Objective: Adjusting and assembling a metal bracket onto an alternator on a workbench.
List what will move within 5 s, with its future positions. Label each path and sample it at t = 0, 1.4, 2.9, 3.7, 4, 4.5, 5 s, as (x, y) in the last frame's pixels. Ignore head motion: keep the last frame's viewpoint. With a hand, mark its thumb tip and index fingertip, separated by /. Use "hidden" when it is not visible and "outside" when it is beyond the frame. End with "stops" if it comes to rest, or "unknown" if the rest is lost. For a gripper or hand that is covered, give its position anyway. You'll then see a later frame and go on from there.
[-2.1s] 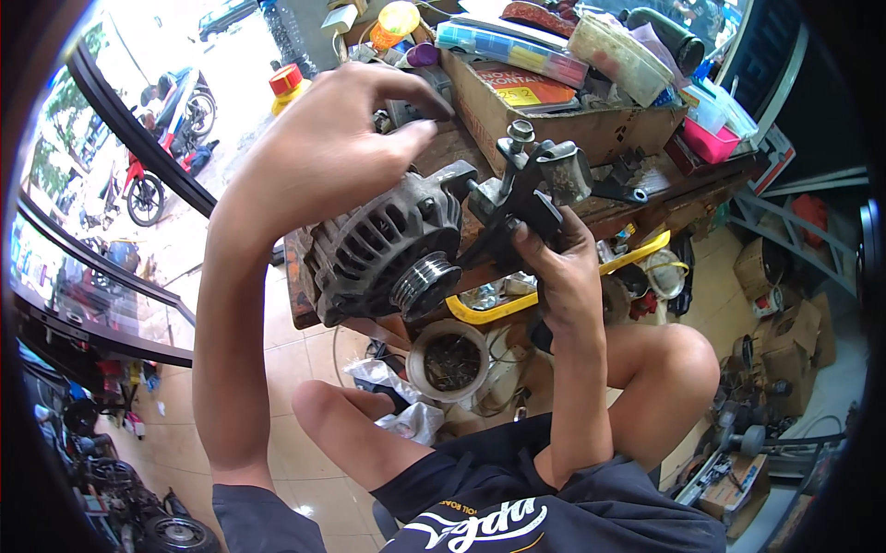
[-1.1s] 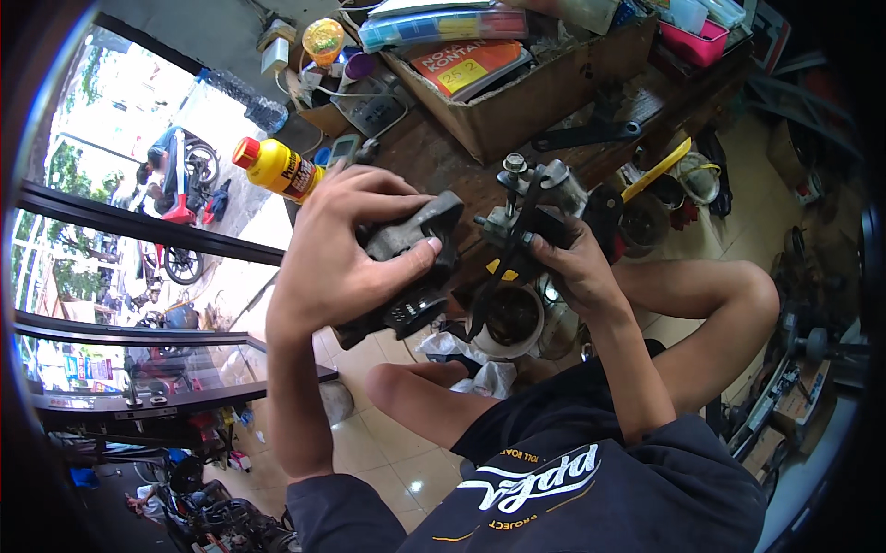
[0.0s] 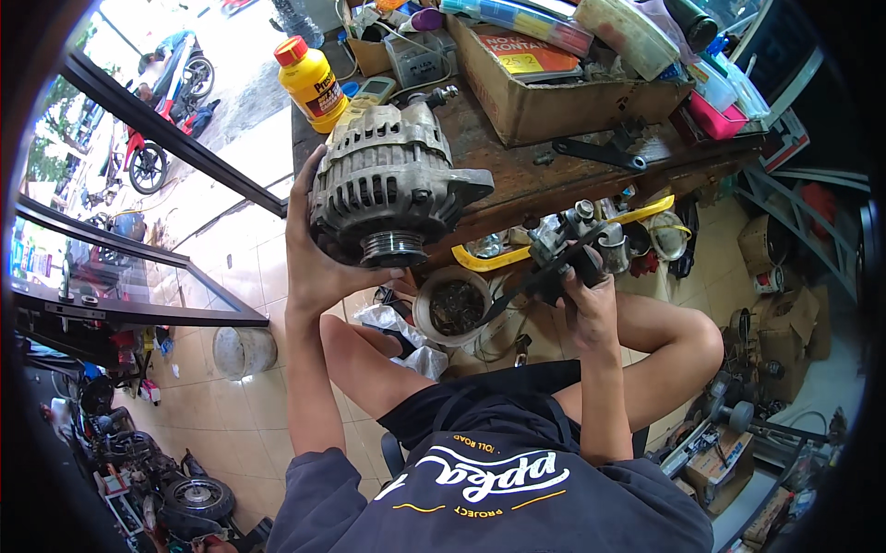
grey metal alternator: (385, 182) (416, 166) (388, 169) (390, 168) (388, 150) (367, 154) (357, 161)
black metal bracket with adjuster bolt: (561, 253) (550, 274) (462, 265) (476, 257) (504, 234) (501, 225) (486, 244)
left hand: (404, 268)/(323, 143) (381, 234)/(410, 100) (381, 145)/(372, 50) (429, 160)/(373, 80) (406, 164)/(343, 96) (386, 191)/(353, 93) (382, 191)/(349, 98)
right hand: (564, 270)/(563, 243) (546, 285)/(552, 254) (504, 275)/(482, 243) (518, 272)/(491, 243) (508, 247)/(504, 226) (499, 240)/(487, 223) (469, 261)/(471, 242)

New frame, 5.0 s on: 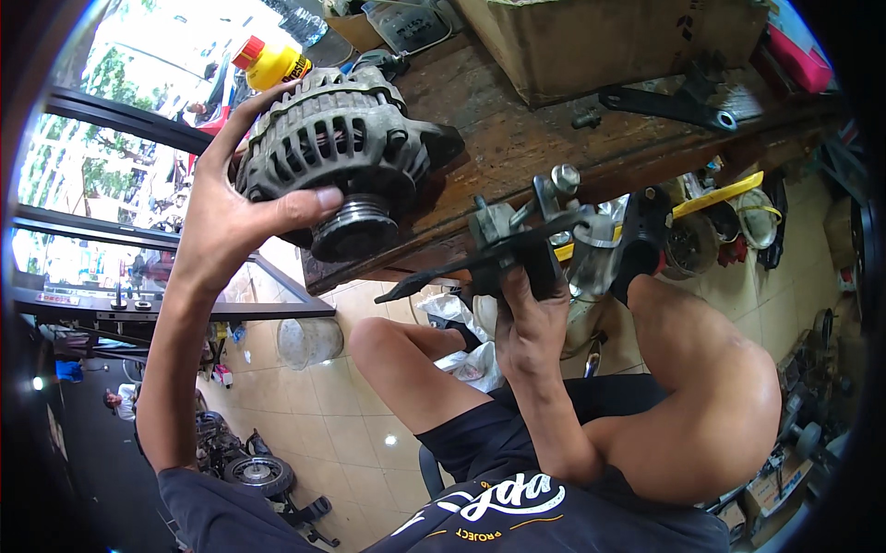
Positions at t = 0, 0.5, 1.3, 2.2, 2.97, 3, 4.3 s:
grey metal alternator: (336, 156) (350, 183) (361, 184) (369, 176) (352, 196) stops
black metal bracket with adjuster bolt: (523, 245) (537, 266) (544, 240) (540, 219) (525, 204) (523, 207) (532, 206)
left hand: (332, 198)/(302, 86) (351, 250)/(312, 97) (353, 257)/(317, 99) (351, 261)/(311, 101) (697, 133)/(643, 49) (690, 198)/(660, 96) (558, 212)/(570, 193)
right hand: (498, 269)/(505, 242) (527, 295)/(539, 250) (525, 272)/(537, 224) (524, 253)/(524, 218) (512, 239)/(511, 211) (512, 239)/(512, 211) (522, 238)/(576, 199)

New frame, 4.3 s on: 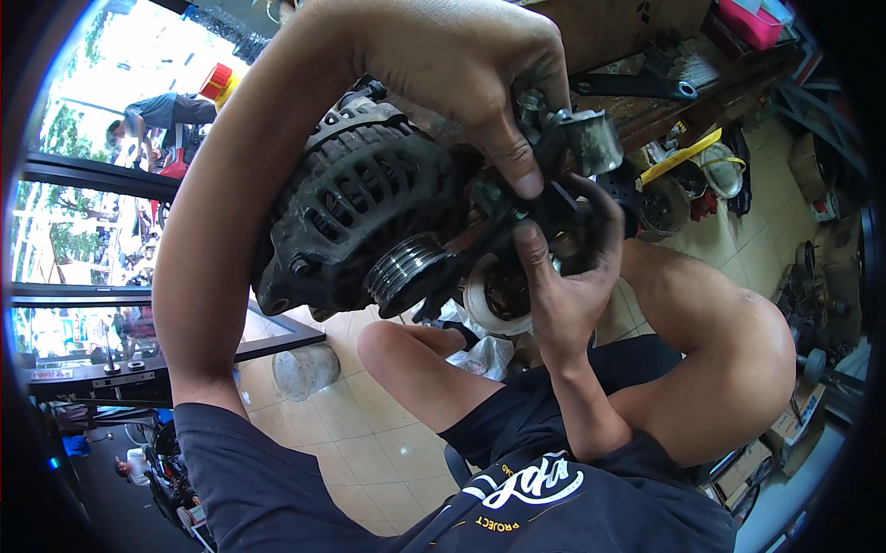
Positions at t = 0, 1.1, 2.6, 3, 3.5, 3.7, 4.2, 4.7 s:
black metal bracket with adjuster bolt: (526, 198) (524, 194) (525, 184) stops
left hand: (562, 200)/(561, 180) (557, 195)/(545, 169) (569, 180)/(545, 160) (572, 181)/(545, 161) (574, 179)/(549, 163) (567, 179)/(540, 160) (563, 179)/(539, 163) (567, 179)/(546, 160)
right hand: (519, 229)/(559, 183) (535, 236)/(550, 208) (537, 237)/(556, 204) (515, 224)/(539, 220) (526, 202)/(533, 217) (524, 215)/(543, 202) (518, 206)/(529, 227) (522, 211)/(533, 210)

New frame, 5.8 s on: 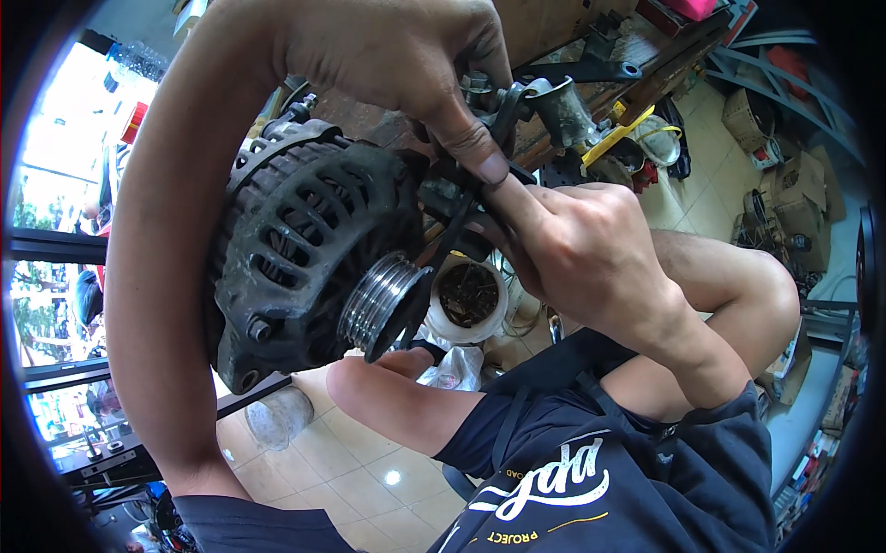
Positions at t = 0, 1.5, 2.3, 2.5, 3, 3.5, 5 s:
grey metal alternator: (318, 252) (318, 252) (318, 252) (318, 252) (318, 252) (318, 252) (337, 242)
black metal bracket with adjuster bolt: (478, 187) (486, 180) (512, 161) (519, 155) (508, 178) (460, 177) (490, 175)
left hand: (537, 178)/(494, 163) (535, 168)/(505, 161) (511, 164)/(494, 122) (508, 161)/(495, 115) (483, 164)/(451, 128) (462, 165)/(459, 130) (371, 295)/(347, 142)
right hand: (511, 225)/(513, 197) (486, 204)/(500, 220) (505, 189)/(515, 203) (513, 193)/(511, 180) (495, 197)/(508, 199) (472, 190)/(484, 211) (480, 219)/(494, 232)

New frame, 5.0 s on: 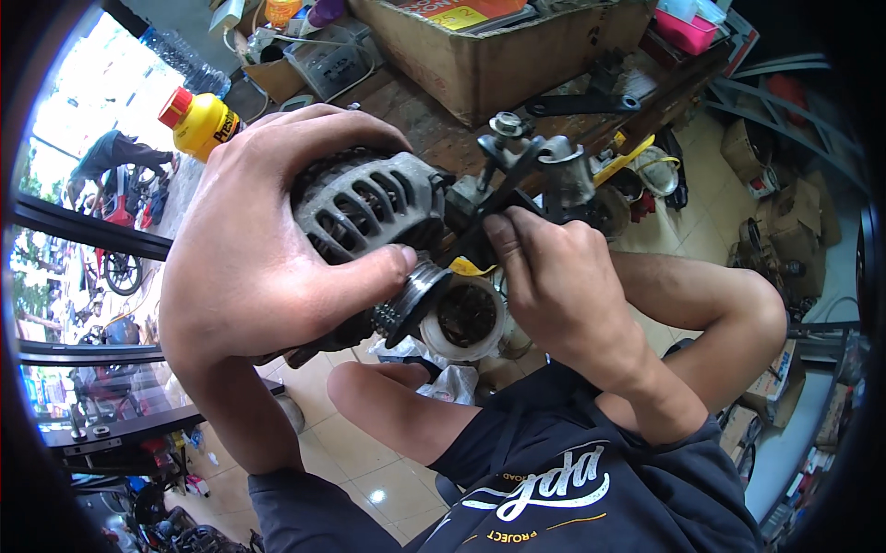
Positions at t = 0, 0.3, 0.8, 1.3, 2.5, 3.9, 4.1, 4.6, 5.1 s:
grey metal alternator: (367, 235) (364, 239) (346, 241) (334, 235) (312, 202) (320, 224) stops
black metal bracket with adjuster bolt: (501, 191) (498, 188) (469, 198) (465, 191) (443, 184) (458, 194) (451, 199) (456, 194) (453, 192)
left hand: (401, 279)/(382, 148) (414, 252)/(385, 135) (241, 181)/(215, 140) (417, 263)/(228, 272) (349, 201)/(217, 182) (389, 291)/(374, 304) (387, 291)/(370, 304) (385, 294)/(371, 306) (374, 301)/(360, 306)
right hand: (491, 229)/(501, 243) (491, 211)/(502, 234) (484, 195)/(495, 217) (483, 192)/(493, 216) (456, 163)/(468, 191) (471, 164)/(502, 196) (472, 168)/(507, 188) (481, 197)/(494, 175) (488, 199)/(503, 174)

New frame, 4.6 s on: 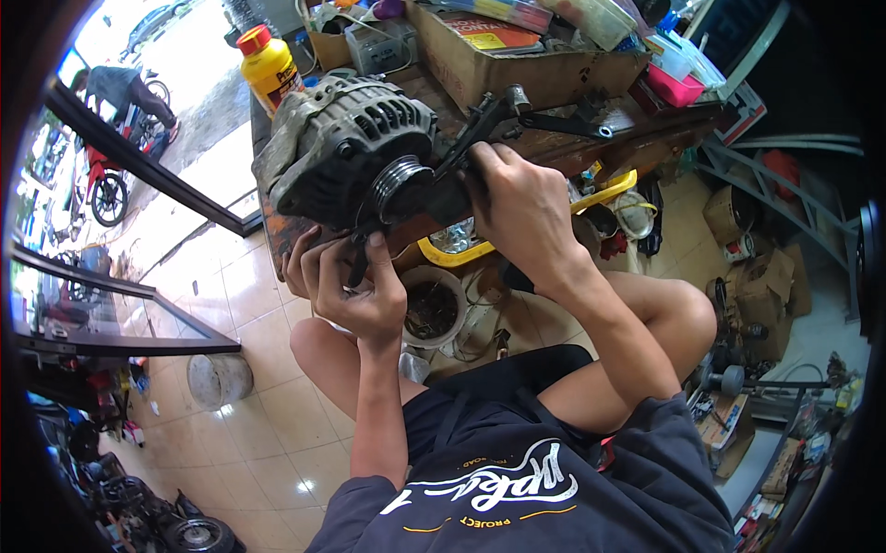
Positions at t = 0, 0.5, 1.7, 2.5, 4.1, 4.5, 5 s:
grey metal alternator: (350, 152) (350, 152) (350, 152) (333, 163) (329, 122) (313, 120) (320, 114)
black metal bracket with adjuster bolt: (450, 169) (448, 167) (441, 172) (438, 146) (421, 132) (416, 112) (418, 102)
left hand: (375, 235)/(361, 243) (366, 237)/(352, 242) (347, 207)/(250, 174) (316, 162)/(263, 120) (310, 77)/(280, 79) (269, 81)/(263, 91) (273, 86)/(264, 99)
right hand: (468, 176)/(481, 162) (473, 179)/(489, 163) (475, 185)/(467, 195) (465, 171)/(463, 178) (457, 107)/(457, 97) (428, 78)/(418, 48) (428, 70)/(441, 51)

